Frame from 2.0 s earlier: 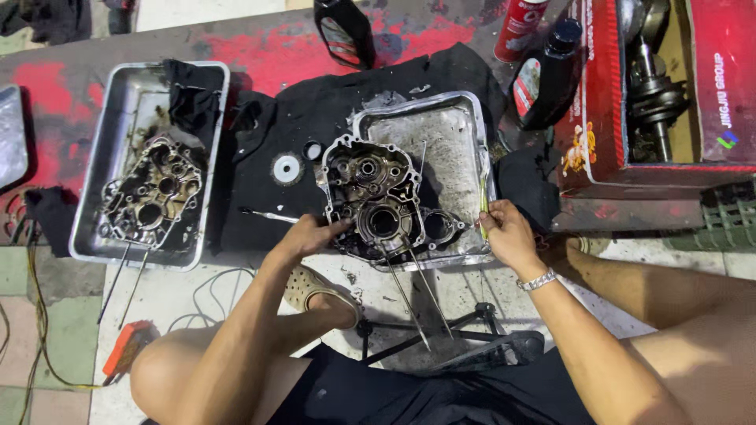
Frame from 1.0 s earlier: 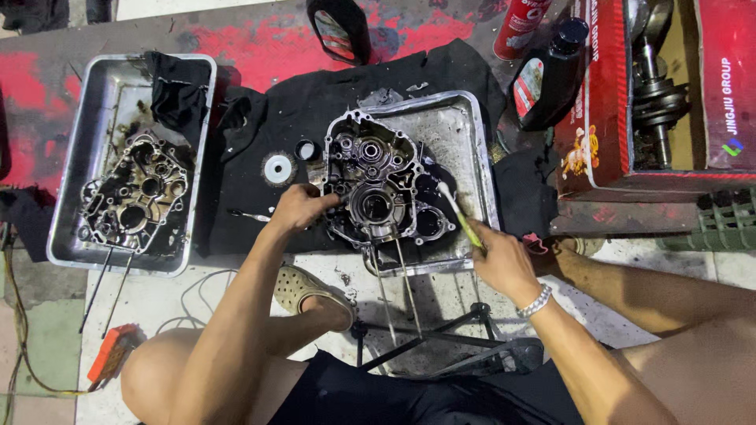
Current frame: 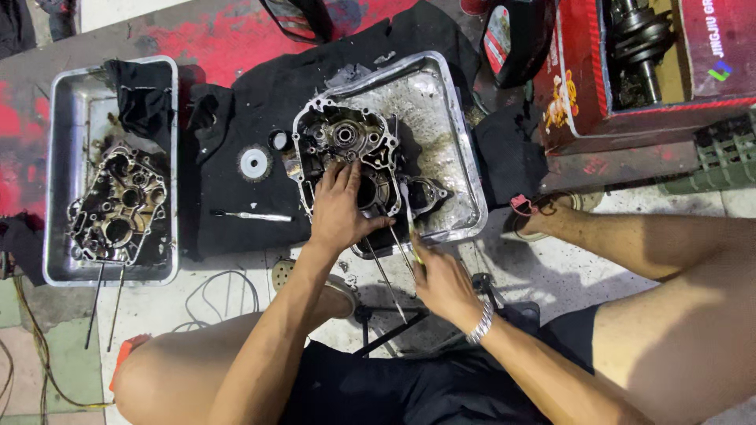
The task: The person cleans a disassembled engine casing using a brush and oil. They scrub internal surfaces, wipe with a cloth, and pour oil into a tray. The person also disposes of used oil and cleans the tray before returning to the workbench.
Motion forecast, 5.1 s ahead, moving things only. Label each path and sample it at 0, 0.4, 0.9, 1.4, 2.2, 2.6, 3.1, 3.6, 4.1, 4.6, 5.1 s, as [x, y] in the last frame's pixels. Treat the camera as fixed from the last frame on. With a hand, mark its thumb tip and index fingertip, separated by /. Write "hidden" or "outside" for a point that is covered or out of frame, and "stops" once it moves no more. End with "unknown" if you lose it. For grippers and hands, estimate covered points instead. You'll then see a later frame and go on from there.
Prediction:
green and white toothbrush: [411, 224] [412, 234] [413, 243] [413, 219] [449, 224] [412, 210] [408, 195] [441, 201] [441, 210] [446, 202] [445, 211]
right hand: [420, 271]/[414, 232] [418, 274]/[413, 240] [420, 293]/[418, 257] [428, 270]/[424, 237] [497, 264]/[461, 227] [430, 257]/[418, 216] [435, 241]/[419, 199] [461, 256]/[450, 209] [462, 265]/[452, 219] [463, 263]/[459, 217] [458, 265]/[454, 221]

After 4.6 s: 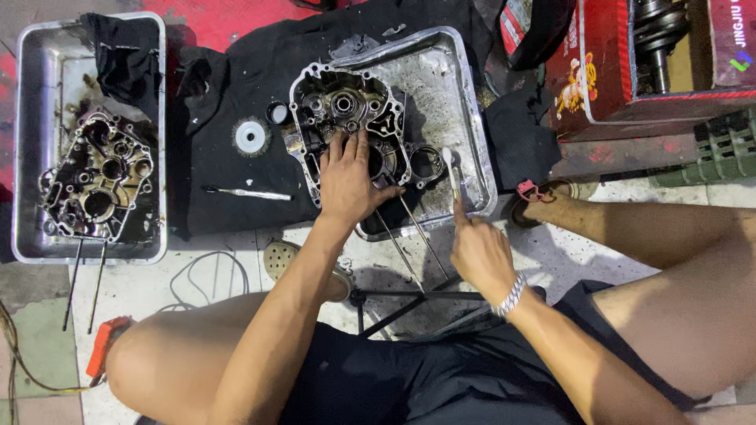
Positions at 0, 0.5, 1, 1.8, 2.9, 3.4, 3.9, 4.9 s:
green and white toothbrush: [455, 189] [452, 198] [440, 198] [423, 196] [421, 193] [419, 186] [424, 175] [401, 146]
right hand: [469, 250]/[467, 204] [464, 253]/[461, 208] [457, 248]/[448, 208] [431, 237]/[426, 205] [438, 234]/[425, 196] [435, 238]/[430, 194] [438, 220]/[433, 184] [420, 191]/[410, 158]

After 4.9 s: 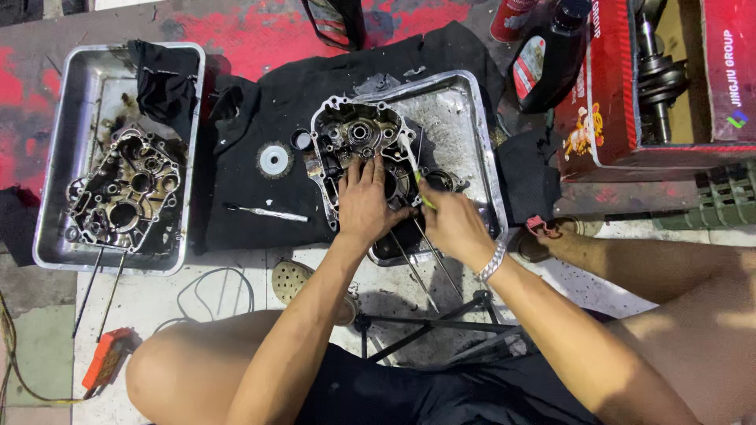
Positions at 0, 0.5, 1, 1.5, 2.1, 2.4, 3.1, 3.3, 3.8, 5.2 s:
green and white toothbrush: [417, 172] [414, 179] [405, 167] [426, 177] [425, 165] [430, 173] [431, 184] [423, 179] [373, 155] [383, 141]
right hand: [433, 215]/[424, 184] [426, 219]/[420, 190] [429, 211]/[415, 180] [461, 213]/[438, 186] [442, 195]/[428, 167] [447, 208]/[437, 182] [446, 217]/[437, 191] [435, 216]/[429, 180] [409, 168]/[387, 162] [403, 173]/[402, 169]

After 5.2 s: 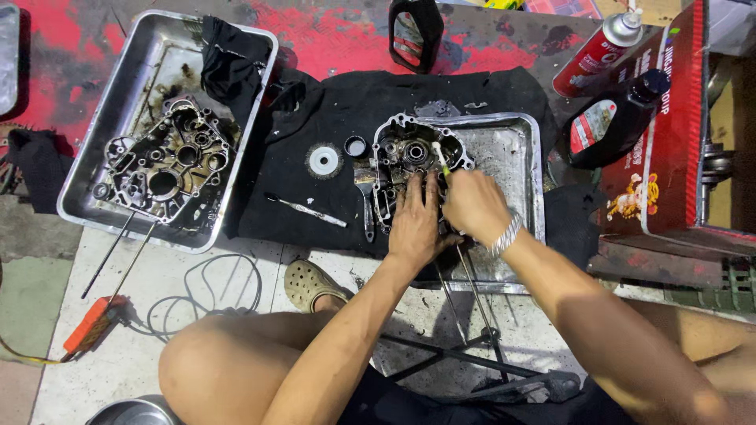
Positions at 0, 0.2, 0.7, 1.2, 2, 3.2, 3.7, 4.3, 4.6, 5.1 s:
engine casing half with long studs: [421, 181] [420, 177] [419, 181] [417, 180] [431, 185] [440, 186] [430, 196] [307, 154] [201, 135] [127, 152]
green and white toothbrush: [444, 166] [443, 162] [442, 160] [421, 146] [533, 217] [496, 205] [485, 154] [484, 197] stops
left hand: [457, 238]/[428, 170] [460, 240]/[429, 169] [459, 239]/[428, 171] [460, 238]/[429, 172] [430, 236]/[410, 166] [404, 213]/[391, 217] [395, 225]/[379, 229] [290, 207]/[294, 208] [222, 192]/[221, 199] [181, 181]/[182, 195]
right hand: [458, 201]/[456, 197] [455, 189]/[457, 182] [458, 179]/[454, 163] [442, 178]/[430, 158] [544, 238]/[543, 225] [486, 223]/[494, 190] [445, 186]/[451, 166] [486, 179]/[470, 178] [469, 179]/[448, 189] [349, 255]/[340, 258]

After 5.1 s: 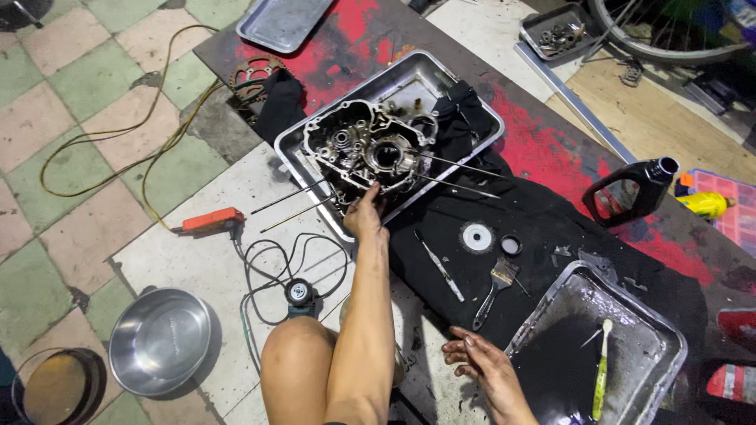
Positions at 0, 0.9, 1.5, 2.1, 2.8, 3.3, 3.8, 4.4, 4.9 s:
green and white toothbrush: [602, 371] [602, 371] [602, 371] [602, 371] [602, 375] [675, 392] [664, 400] [474, 287] [475, 284]
thin metal rod: [592, 338] [592, 338] [592, 338] hidden hidden [647, 357] [549, 312] [465, 273] [469, 268]
left hand: [376, 186]/[366, 194] [517, 252]/[501, 249] [552, 347]/[547, 334] [585, 325]/[576, 315] [600, 337]/[582, 317] [659, 351]/[652, 346] [651, 369]/[647, 357] [479, 249]/[466, 246] [574, 286]/[570, 283]
right hand: [470, 339]/[453, 331] outside/[600, 371] outside outside outside outside outside outside outside

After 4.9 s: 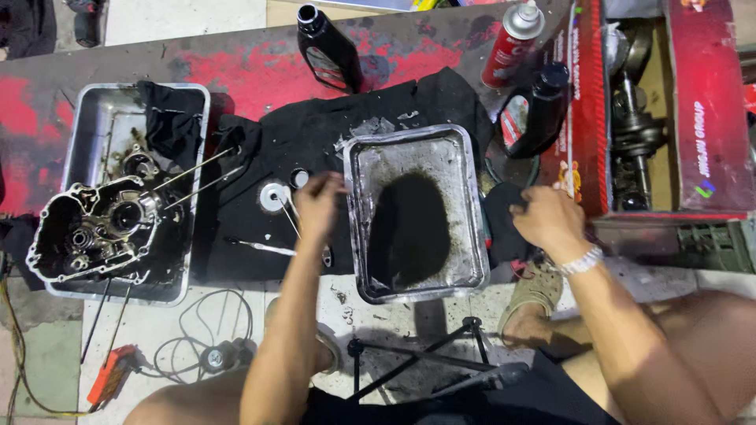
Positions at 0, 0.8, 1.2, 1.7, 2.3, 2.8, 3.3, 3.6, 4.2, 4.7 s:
small black rag: [508, 222] [464, 182] [437, 207] [434, 226] [517, 137] [495, 170] [509, 199] [506, 158] [508, 144] [501, 181]
black oil bottle with red and white label: [533, 113] [533, 113] [533, 113] [532, 109] [631, 49] [631, 54] [633, 47] [643, 39] [664, 17] [651, 25]
left hand: [337, 175]/[340, 173] [432, 242]/[481, 228] [425, 177]/[434, 203] [439, 211]/[436, 197] [510, 119]/[502, 81] [509, 144]/[504, 134] [524, 194]/[532, 178] [500, 138]/[503, 132] [525, 138]/[507, 110] [519, 110]/[517, 85]
right hand: [516, 211]/[526, 198] [483, 177]/[480, 178] [492, 225]/[443, 222] [519, 126]/[562, 103] [614, 77]/[660, 54] [615, 83]/[651, 53] [620, 69]/[657, 48] [631, 66]/[667, 44] [642, 45]/[678, 26] [635, 51]/[668, 32]

